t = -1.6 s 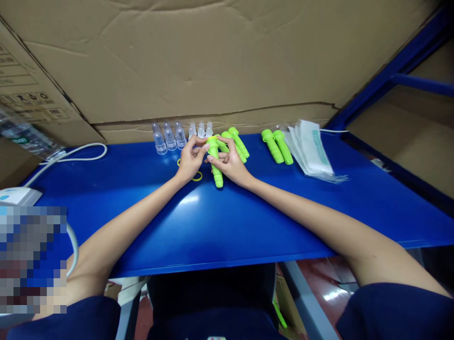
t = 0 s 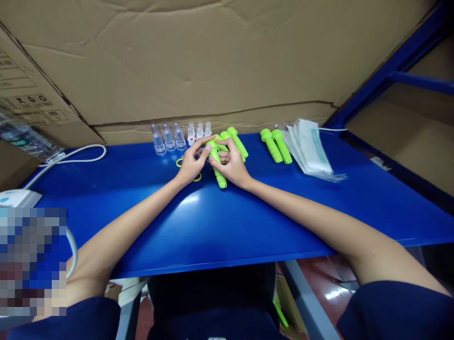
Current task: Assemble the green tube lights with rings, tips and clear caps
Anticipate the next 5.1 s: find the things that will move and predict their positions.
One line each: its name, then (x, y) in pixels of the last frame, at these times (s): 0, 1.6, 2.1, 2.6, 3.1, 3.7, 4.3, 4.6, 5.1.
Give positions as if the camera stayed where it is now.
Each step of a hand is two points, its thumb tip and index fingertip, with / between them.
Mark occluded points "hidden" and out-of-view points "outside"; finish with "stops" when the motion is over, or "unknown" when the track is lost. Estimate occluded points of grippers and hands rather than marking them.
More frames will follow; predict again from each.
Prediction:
left hand: (213, 146)/(216, 138) (213, 149)/(217, 138) (214, 148)/(209, 134) (214, 148)/(207, 143) (215, 149)/(209, 142) (215, 148)/(208, 140) (215, 149)/(208, 144) (213, 148)/(208, 146) (211, 146)/(208, 150)
right hand: (205, 158)/(215, 147) (207, 160)/(216, 147) (207, 158)/(218, 138) (208, 157)/(220, 141) (206, 159)/(219, 141) (209, 158)/(222, 141) (209, 158)/(220, 143) stops

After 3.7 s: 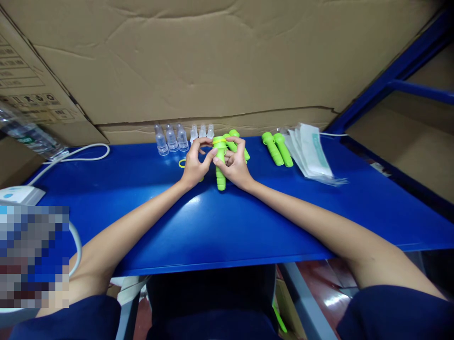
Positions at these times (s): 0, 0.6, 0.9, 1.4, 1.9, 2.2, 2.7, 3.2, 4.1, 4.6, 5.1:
yellow ring: (220, 144) (218, 145) (218, 145) (218, 145) (219, 145) (220, 145) (219, 147) (219, 149) (215, 152) (220, 140) (218, 145)
left hand: (217, 149)/(211, 142) (218, 150)/(210, 145) (216, 150)/(211, 147) (214, 148)/(210, 151) (217, 151)/(212, 149) (216, 151)/(213, 148) (221, 155)/(214, 149) (221, 154)/(217, 148) (222, 157)/(221, 141) (217, 151)/(213, 142) (216, 149)/(211, 144)
right hand: (212, 159)/(224, 143) (212, 160)/(222, 145) (212, 161)/(223, 145) (211, 161)/(221, 147) (211, 162)/(224, 146) (210, 161)/(225, 145) (209, 163)/(224, 147) (209, 162)/(223, 148) (207, 162)/(221, 145) (223, 146)/(216, 147) (210, 157)/(213, 156)

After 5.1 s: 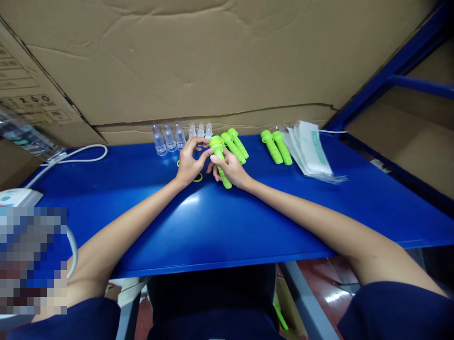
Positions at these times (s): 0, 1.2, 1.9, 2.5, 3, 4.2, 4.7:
left hand: (214, 149)/(209, 144) (217, 153)/(214, 152) (215, 151)/(212, 145) (215, 151)/(211, 147) (216, 151)/(211, 147) (216, 151)/(209, 144) (217, 151)/(212, 146)
right hand: (208, 156)/(211, 155) (207, 158)/(213, 156) (209, 156)/(212, 143) (206, 161)/(212, 144) (205, 161)/(212, 143) (209, 159)/(207, 151) (211, 166)/(211, 151)

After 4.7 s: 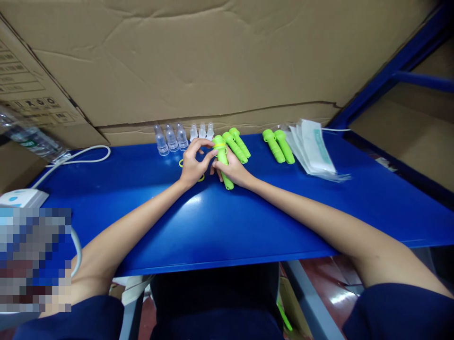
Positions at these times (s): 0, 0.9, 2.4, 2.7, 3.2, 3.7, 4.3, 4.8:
green tube light: (223, 163) (224, 163) (225, 162) (226, 157) (218, 156) (217, 156) (215, 156) (225, 154)
yellow ring: (219, 144) (219, 145) (221, 145) (223, 143) (213, 148) (213, 150) (210, 152) (222, 139)
left hand: (218, 150)/(214, 146) (217, 150)/(213, 148) (217, 149)/(215, 146) (222, 156)/(221, 147) (216, 150)/(212, 137) (211, 147)/(211, 143) (212, 148)/(211, 148) (206, 145)/(215, 142)
right hand: (212, 165)/(212, 150) (210, 163)/(215, 152) (212, 158)/(223, 144) (215, 154)/(227, 141) (211, 161)/(219, 145) (214, 161)/(214, 145) (212, 163)/(212, 147) (217, 150)/(217, 147)

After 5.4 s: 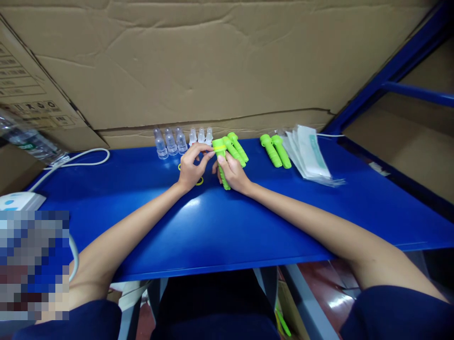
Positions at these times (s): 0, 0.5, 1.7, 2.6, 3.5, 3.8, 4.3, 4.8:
green tube light: (223, 164) (225, 160) (245, 142) (245, 144) hidden hidden (249, 148) (249, 148)
green tube light: (272, 151) (272, 151) (272, 151) (272, 151) (272, 151) (271, 151) (269, 150) (261, 146)
yellow ring: (219, 148) (220, 145) (242, 135) (242, 141) hidden hidden (245, 139) (245, 139)
left hand: (214, 152)/(213, 152) (215, 153)/(207, 144) (209, 151)/(211, 149) stops
right hand: (217, 156)/(216, 164) (215, 155)/(222, 141) (238, 143)/(244, 134) (222, 163)/(216, 148) (234, 141)/(233, 134) (245, 136)/(244, 131) (256, 136)/(273, 133) (254, 142)/(259, 136)

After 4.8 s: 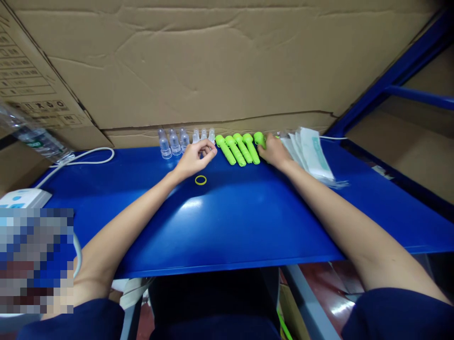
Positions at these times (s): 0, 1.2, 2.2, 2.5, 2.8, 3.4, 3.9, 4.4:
green tube light: (265, 147) (220, 168) (220, 167) (221, 167) (221, 167) (222, 166) (222, 166) (227, 173)
yellow ring: (201, 179) (204, 150) (204, 147) (208, 146) (210, 146) (212, 146) (211, 147) (215, 150)
left hand: (218, 151)/(215, 153) (207, 154)/(202, 153) (207, 146)/(200, 150) (211, 148)/(206, 150) (213, 149)/(213, 147) (214, 148)/(212, 142) (214, 148)/(207, 142) (217, 155)/(211, 147)
right hand: (257, 143)/(262, 138) (214, 170)/(210, 153) (214, 170)/(212, 152) (214, 170)/(213, 153) (214, 169)/(214, 152) (214, 167)/(215, 151) (214, 168)/(215, 151) (213, 168)/(211, 148)

